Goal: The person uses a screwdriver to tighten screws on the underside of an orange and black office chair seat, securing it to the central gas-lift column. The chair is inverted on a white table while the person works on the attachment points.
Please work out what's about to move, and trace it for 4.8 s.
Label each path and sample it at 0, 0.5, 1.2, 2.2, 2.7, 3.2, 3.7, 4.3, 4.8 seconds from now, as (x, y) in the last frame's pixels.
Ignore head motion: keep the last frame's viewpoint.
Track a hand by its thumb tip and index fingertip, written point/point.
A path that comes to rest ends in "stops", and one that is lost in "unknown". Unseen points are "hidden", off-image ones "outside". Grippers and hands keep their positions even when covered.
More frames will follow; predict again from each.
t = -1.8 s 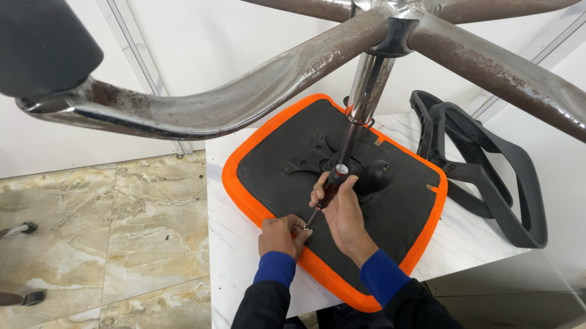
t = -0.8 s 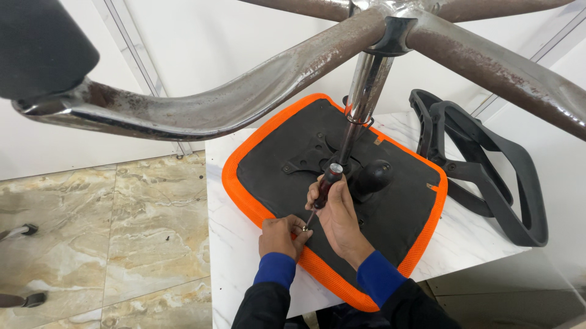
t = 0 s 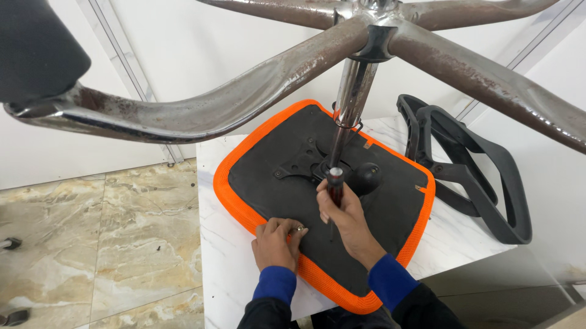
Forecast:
red and black screwdriver: (335, 190) (365, 229) (451, 239) (471, 239) (419, 216) (360, 237) (355, 235) stops
small metal screw: (300, 229) (340, 220) hidden hidden (459, 225) stops
left hand: (306, 230)/(299, 226) (345, 222)/(343, 220) (425, 232)/(410, 206) (416, 237)/(399, 203) (384, 237)/(369, 203) (330, 236)/(310, 202) (312, 220)/(283, 194) (290, 199)/(256, 154) (255, 185)/(225, 173)
right hand: (322, 193)/(318, 193) (351, 232)/(355, 229) (437, 234)/(442, 250) (456, 232)/(467, 239) (406, 208)/(409, 215) (343, 236)/(353, 233) (338, 232)/(349, 231) stops

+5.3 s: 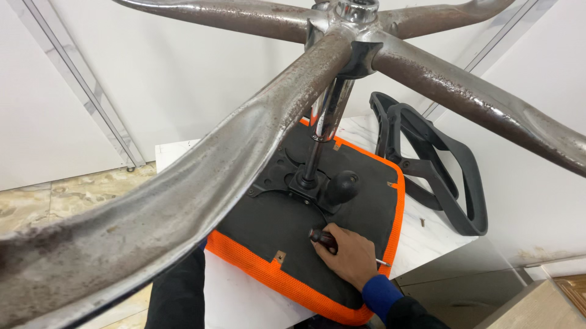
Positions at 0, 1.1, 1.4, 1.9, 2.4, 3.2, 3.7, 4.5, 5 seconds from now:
red and black screwdriver: (331, 243) (319, 160) (301, 151) (296, 181) (321, 223) (312, 201) (285, 174) (272, 178) (264, 177)
orange and black office chair: (308, 175) (319, 170) (315, 172) (311, 170) (313, 182) stops
left hand: (214, 198)/(191, 185) (230, 224)/(194, 197) (227, 227)/(195, 200) (215, 212)/(189, 204) (208, 210)/(185, 209) (205, 223)/(182, 214) (253, 232)/(242, 207) (257, 230)/(248, 206) (257, 231)/(248, 206)
right hand: (314, 243)/(325, 240) (296, 161)/(287, 166) (261, 150)/(274, 161) (264, 179)/(286, 191) (308, 228)/(319, 221) (302, 196)/(298, 187) (277, 171)/(284, 150) (266, 175)/(276, 155) (258, 175)/(268, 154)

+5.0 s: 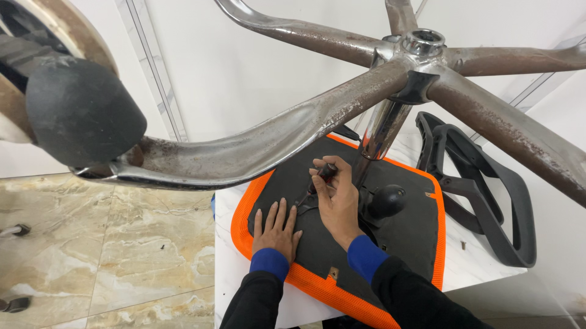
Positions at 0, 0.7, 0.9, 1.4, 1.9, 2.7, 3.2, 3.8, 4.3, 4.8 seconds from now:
red and black screwdriver: (320, 179) (312, 179) (314, 178) (308, 180) (305, 178) (319, 178) (311, 176) (353, 150) (369, 146) (328, 156)
right hand: (315, 177)/(325, 158) (322, 163)/(312, 161) (325, 164)/(312, 166) (326, 162)/(310, 168) (315, 157)/(300, 174) (310, 172)/(310, 168) (303, 175)/(306, 170) (360, 153)/(351, 139) (378, 148)/(366, 133) (321, 171)/(326, 151)

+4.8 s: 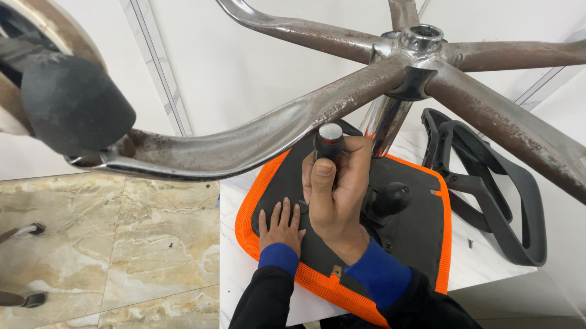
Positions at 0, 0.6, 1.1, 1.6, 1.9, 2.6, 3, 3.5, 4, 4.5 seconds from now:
red and black screwdriver: (328, 154) (321, 151) (321, 150) (329, 163) (321, 174) (332, 184) (329, 186) (329, 193) (324, 185) (315, 181)
right hand: (321, 169)/(327, 149) (307, 161)/(322, 147) (308, 160)/(321, 147) (330, 164)/(324, 158) (322, 168)/(331, 161) (328, 181)/(348, 157) (323, 186)/(340, 159) (323, 193)/(342, 168) (344, 165)/(327, 166) (335, 160)/(312, 170)

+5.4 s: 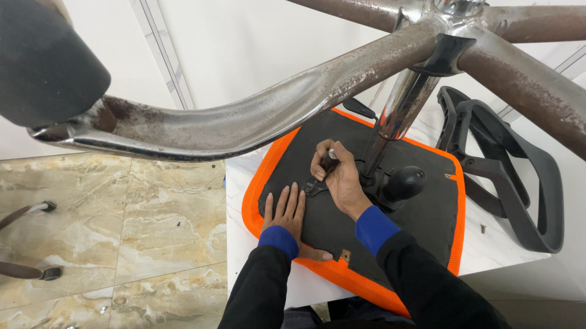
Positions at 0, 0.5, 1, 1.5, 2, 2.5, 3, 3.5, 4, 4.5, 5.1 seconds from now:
right hand: (339, 143)/(324, 159) (355, 139)/(327, 153) (353, 141)/(328, 153) (342, 139)/(321, 155) (347, 139)/(321, 155) (349, 140)/(326, 154) (344, 142)/(325, 156) (343, 141)/(324, 156) (346, 141)/(317, 155) (335, 141)/(321, 152) (339, 146)/(327, 169)

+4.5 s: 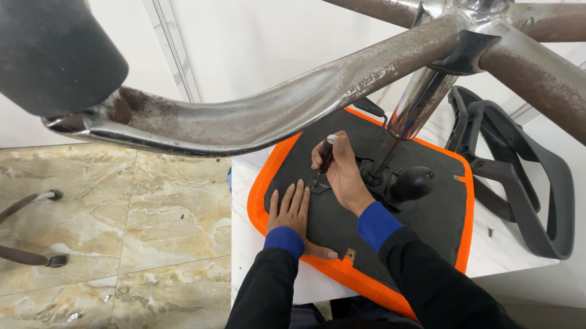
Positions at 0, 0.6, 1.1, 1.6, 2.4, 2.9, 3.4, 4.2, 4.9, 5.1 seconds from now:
red and black screwdriver: (325, 156) (338, 160) (329, 158) (328, 155) (333, 155) (338, 157) (333, 156) (333, 152) (338, 153) (338, 155)
right hand: (345, 137)/(329, 148) (348, 142)/(335, 166) (346, 136)/(331, 145) (349, 132)/(326, 143) (354, 128)/(333, 142) (321, 157)/(340, 136) (318, 159)/(332, 134) (343, 146)/(336, 123) (333, 154)/(343, 125) (335, 156)/(341, 127)

